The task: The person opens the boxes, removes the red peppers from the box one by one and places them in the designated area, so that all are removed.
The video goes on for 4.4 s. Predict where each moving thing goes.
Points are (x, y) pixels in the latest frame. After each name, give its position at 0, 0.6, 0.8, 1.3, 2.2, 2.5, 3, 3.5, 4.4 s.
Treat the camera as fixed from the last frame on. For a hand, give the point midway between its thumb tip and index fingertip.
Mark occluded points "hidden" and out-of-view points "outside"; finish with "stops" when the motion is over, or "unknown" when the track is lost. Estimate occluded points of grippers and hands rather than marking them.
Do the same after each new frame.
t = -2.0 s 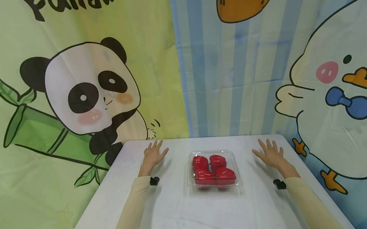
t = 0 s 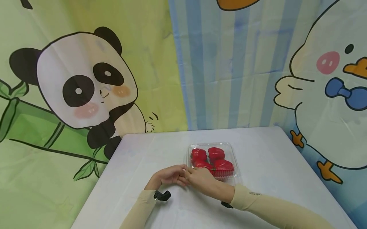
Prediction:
left hand: (186, 174) (185, 177) (187, 176) (187, 176) (188, 177) (188, 176) (186, 172) (187, 163) (189, 154)
right hand: (185, 178) (185, 179) (183, 176) (185, 176) (186, 177) (186, 176) (190, 177) (209, 177) (234, 153)

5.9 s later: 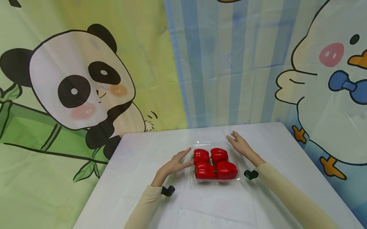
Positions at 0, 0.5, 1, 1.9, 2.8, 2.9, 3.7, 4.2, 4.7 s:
right hand: (230, 134) (230, 137) (230, 137) (219, 137) (204, 155) (203, 156) (200, 159) stops

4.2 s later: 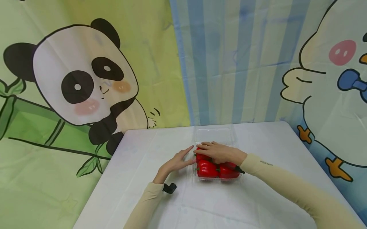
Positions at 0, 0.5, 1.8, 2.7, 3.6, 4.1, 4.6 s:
red bell pepper: (203, 155) (203, 155) (203, 152) (206, 149) (213, 142) (219, 140) (224, 139)
right hand: (202, 158) (202, 158) (201, 155) (204, 150) (211, 144) (218, 142) (223, 141)

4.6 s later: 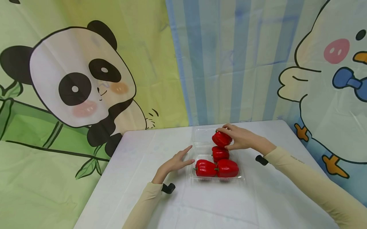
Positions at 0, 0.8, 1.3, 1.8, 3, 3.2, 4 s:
red bell pepper: (222, 139) (234, 136) (241, 135) (248, 136) (245, 141) stops
right hand: (221, 140) (233, 138) (240, 136) (246, 137) (242, 141) stops

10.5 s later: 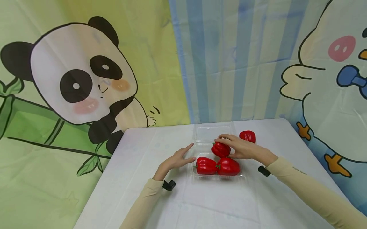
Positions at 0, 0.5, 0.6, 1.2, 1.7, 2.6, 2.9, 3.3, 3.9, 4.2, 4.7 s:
red bell pepper: (221, 149) (223, 149) (223, 149) (225, 148) (228, 147) (235, 146) (241, 145) (252, 141) (264, 138) (268, 139) (267, 142)
right hand: (222, 151) (223, 151) (223, 151) (225, 150) (227, 150) (235, 149) (241, 148) (250, 144) (262, 140) (266, 141) (266, 144)

